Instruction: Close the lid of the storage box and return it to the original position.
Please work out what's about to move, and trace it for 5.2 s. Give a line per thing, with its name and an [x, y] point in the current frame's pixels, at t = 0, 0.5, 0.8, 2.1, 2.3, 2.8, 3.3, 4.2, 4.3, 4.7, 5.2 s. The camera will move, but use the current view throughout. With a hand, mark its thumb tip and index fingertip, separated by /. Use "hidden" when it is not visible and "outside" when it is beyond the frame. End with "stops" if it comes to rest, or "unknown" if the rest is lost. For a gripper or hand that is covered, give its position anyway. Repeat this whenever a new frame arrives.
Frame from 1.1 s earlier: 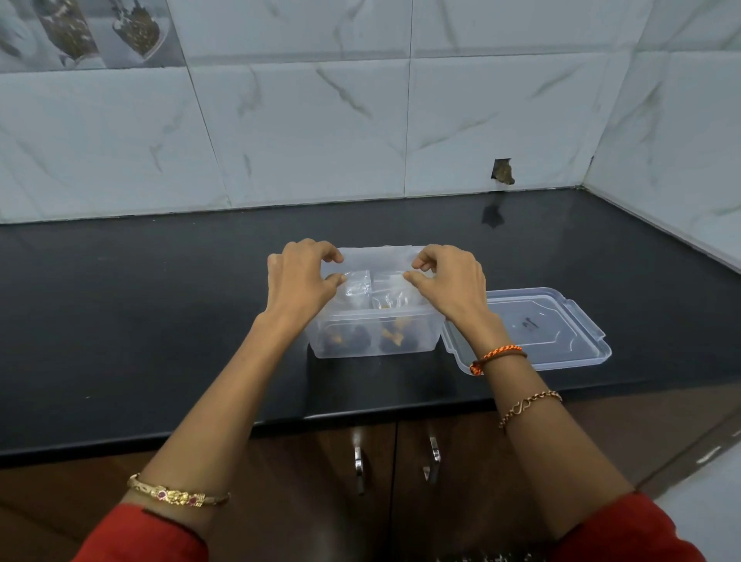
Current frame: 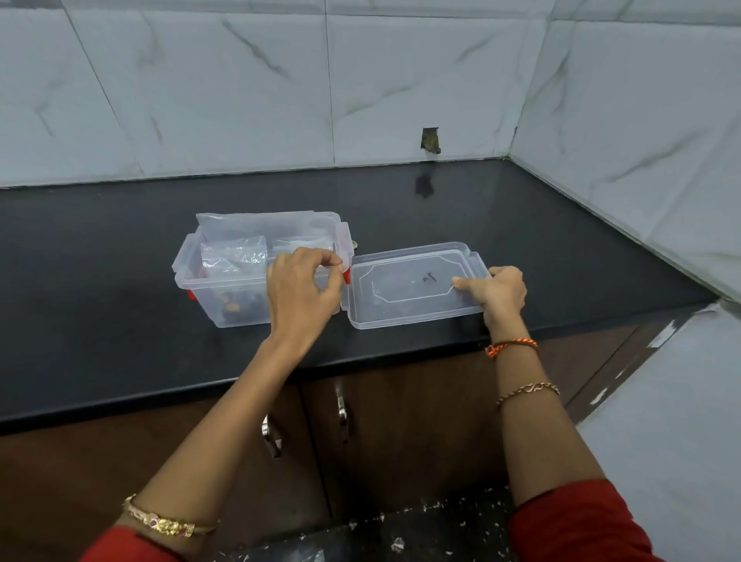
clear plastic storage box with red latches: [262, 276] [262, 276] [262, 276] [262, 276] [262, 276] [266, 273] [266, 274] [293, 134] [299, 132] [304, 156] [303, 168]
clear plastic lid: [415, 285] [355, 166] [252, 208] [266, 241] [268, 244] [269, 244] [267, 243] [292, 104] [297, 104] [303, 136] [302, 147]
left hand: [335, 263]/[338, 268] [192, 233]/[186, 211] [190, 244]/[202, 239] [195, 234]/[189, 251] [201, 239]/[199, 260] [206, 236]/[197, 253] [203, 232]/[179, 251] [227, 75]/[237, 94] [235, 85]/[241, 101] [255, 121]/[255, 128] [252, 134]/[256, 138]
right hand: [452, 279]/[477, 281] [384, 159]/[379, 120] [215, 205]/[203, 199] [336, 230]/[335, 220] [331, 236]/[341, 226] [329, 234]/[342, 256] [339, 229]/[353, 245] [371, 61]/[342, 77] [364, 63]/[342, 77] [344, 125]/[337, 127] [338, 133]/[337, 141]

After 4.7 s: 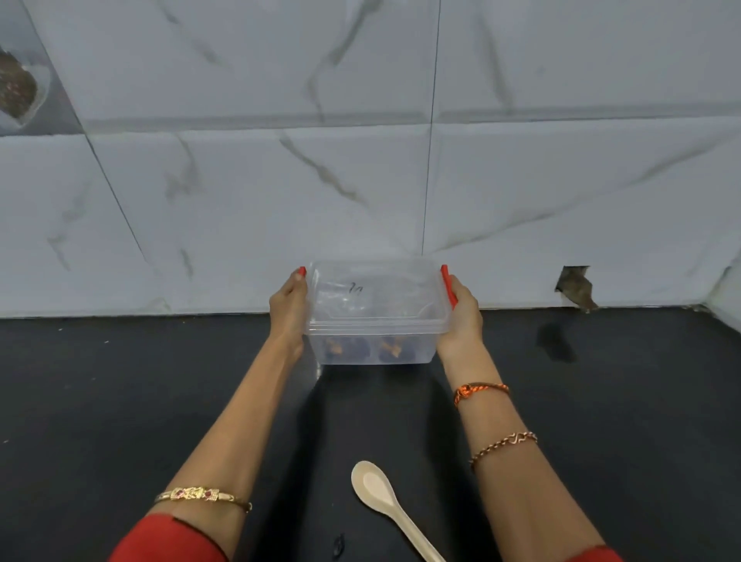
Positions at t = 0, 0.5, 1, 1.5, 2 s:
beige spoon: [396, 513] [396, 513] [404, 519] [436, 452] [452, 366]
left hand: [307, 270]/[309, 272] [304, 278]/[310, 278] [305, 354]/[307, 345] [313, 393]/[313, 389] [335, 395]/[336, 387]
right hand: [444, 277]/[431, 275] [431, 283]/[427, 287] [379, 519]/[408, 477] [429, 451]/[435, 454] [447, 364]/[459, 371]

